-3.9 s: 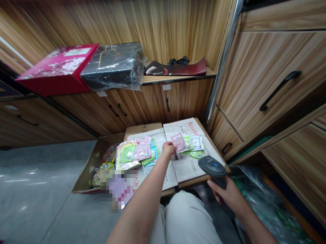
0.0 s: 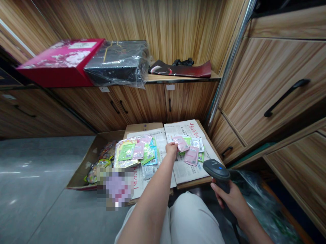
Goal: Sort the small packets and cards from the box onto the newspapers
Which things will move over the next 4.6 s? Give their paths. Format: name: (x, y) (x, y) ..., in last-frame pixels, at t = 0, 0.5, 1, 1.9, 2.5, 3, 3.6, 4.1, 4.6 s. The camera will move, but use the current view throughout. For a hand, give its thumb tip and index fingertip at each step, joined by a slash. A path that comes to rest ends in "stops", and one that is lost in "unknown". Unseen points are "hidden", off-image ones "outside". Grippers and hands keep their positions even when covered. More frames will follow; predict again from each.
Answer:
handheld barcode scanner: (219, 174) (220, 176) (213, 178) (216, 176) (217, 172) (216, 172) (219, 172) (220, 173) (218, 174)
pink sachet: (181, 143) (189, 143) stops
green sachet: (126, 151) (126, 151) (124, 151) (154, 139) (180, 142) (178, 142) (185, 155) (189, 157) (191, 161)
left hand: (179, 143)/(178, 144) (181, 144)/(179, 144) (132, 153)/(127, 150) (154, 141)/(153, 140) (180, 145)/(179, 143) (179, 145)/(177, 143) (179, 156)/(179, 154) (183, 157)/(181, 151) (156, 145)/(154, 142)
right hand: (211, 182)/(213, 183) (211, 185)/(214, 185) (204, 190)/(207, 191) (207, 186)/(210, 186) (209, 183)/(211, 184) (208, 182)/(210, 183) (211, 181)/(213, 181) (212, 182)/(214, 181) (208, 184)/(211, 184)

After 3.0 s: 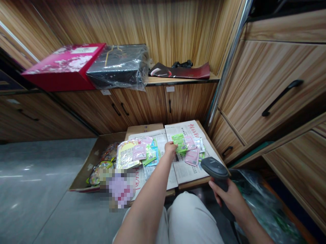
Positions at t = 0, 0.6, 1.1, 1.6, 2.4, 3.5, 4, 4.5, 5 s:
handheld barcode scanner: (216, 171) (219, 171) (221, 172) (218, 173) (218, 162) (214, 167) (221, 166) (223, 168) (217, 170)
green sachet: (179, 142) (185, 154) (190, 157) (192, 161) stops
pink sachet: (139, 152) (139, 152) (139, 152) (139, 152) (140, 146) (177, 143) (183, 145) (189, 145) (189, 145)
left hand: (179, 145)/(178, 143) (180, 156)/(180, 154) (184, 157)/(182, 151) (157, 146)/(155, 143) (142, 150)/(140, 147) (178, 148)/(176, 145) (184, 144)/(179, 145) (184, 148)/(183, 147) (151, 158)/(146, 150)
right hand: (209, 180)/(211, 182) (211, 179)/(213, 180) (212, 181)/(215, 180) (209, 183)/(212, 183) (213, 168)/(213, 166) (207, 174)/(211, 177) (214, 173)/(216, 175) (214, 174)/(218, 177) (209, 177)/(212, 178)

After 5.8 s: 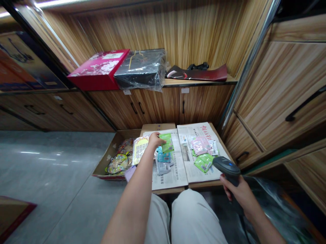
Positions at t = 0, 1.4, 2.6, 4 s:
handheld barcode scanner: (228, 169) (239, 168) (238, 171) (225, 171)
green sachet: (166, 143) (193, 145) (198, 132) (198, 132)
blue sachet: (164, 157) (164, 157) (164, 157) (192, 145)
left hand: (167, 144)/(164, 138) (193, 141)/(186, 142) (182, 145)/(183, 143) (190, 145)/(186, 143)
right hand: (219, 176)/(222, 178) (230, 174)/(232, 176) (228, 176)/(230, 179) (218, 178)/(220, 181)

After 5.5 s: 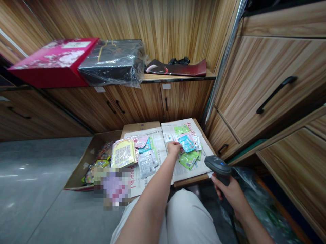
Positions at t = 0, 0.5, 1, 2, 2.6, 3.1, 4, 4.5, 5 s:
handheld barcode scanner: (219, 169) (213, 170) (210, 170) (208, 168) (212, 168) (216, 169) (211, 169) stops
silver sachet: (146, 163) hidden hidden (174, 149) (169, 146) (173, 152) stops
silver sachet: hidden hidden hidden (146, 160) (146, 160) (146, 160) (153, 168) (156, 172) (160, 170)
left hand: (185, 145)/(180, 144) (160, 153)/(158, 148) (153, 165)/(151, 153) (173, 153)/(170, 149) (168, 150)/(164, 144) (167, 154)/(167, 152) (153, 162)/(148, 149) (154, 166)/(154, 157) (155, 169)/(159, 162)
right hand: (211, 175)/(213, 176) (204, 178)/(207, 180) (202, 178)/(205, 179) (199, 175)/(202, 179) (204, 175)/(206, 177) (207, 176)/(209, 177) (202, 177)/(205, 179) stops

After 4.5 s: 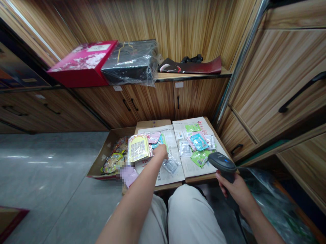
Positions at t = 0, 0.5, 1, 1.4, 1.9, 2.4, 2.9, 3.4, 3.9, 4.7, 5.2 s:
handheld barcode scanner: (224, 165) (224, 166) (217, 166) (222, 166) (227, 165) (228, 167) (225, 167) (222, 167) (222, 166) (227, 165) (229, 164)
silver sachet: (171, 165) (174, 163) (185, 148) (187, 147) (184, 143) (186, 145) stops
small pink sachet: (154, 138) (154, 138) (154, 138) (154, 138) (154, 138) (154, 138) (154, 138) (158, 139) (163, 140) (193, 144) (178, 137)
left hand: (166, 160)/(166, 151) (167, 163)/(171, 157) (182, 151)/(181, 148) (183, 149)/(182, 146) (179, 147)/(177, 144) (181, 148)/(179, 147) (158, 140)/(156, 137) (159, 146)/(153, 140) (161, 143)/(160, 140) (191, 148)/(187, 145) (173, 136)/(171, 134)

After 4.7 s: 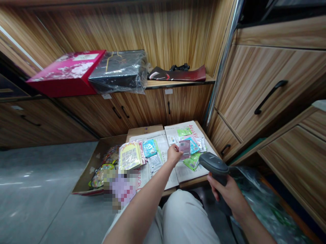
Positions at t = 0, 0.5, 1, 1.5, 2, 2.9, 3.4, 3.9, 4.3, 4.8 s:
small pink sachet: (184, 148) (170, 143) (171, 142) (173, 142) (173, 142) hidden hidden hidden hidden hidden
blue sachet: (150, 148) (150, 148) (150, 148) (150, 148) (159, 145) (175, 141) (169, 141) (175, 143) stops
left hand: (183, 153)/(180, 150) (165, 142)/(164, 140) unknown

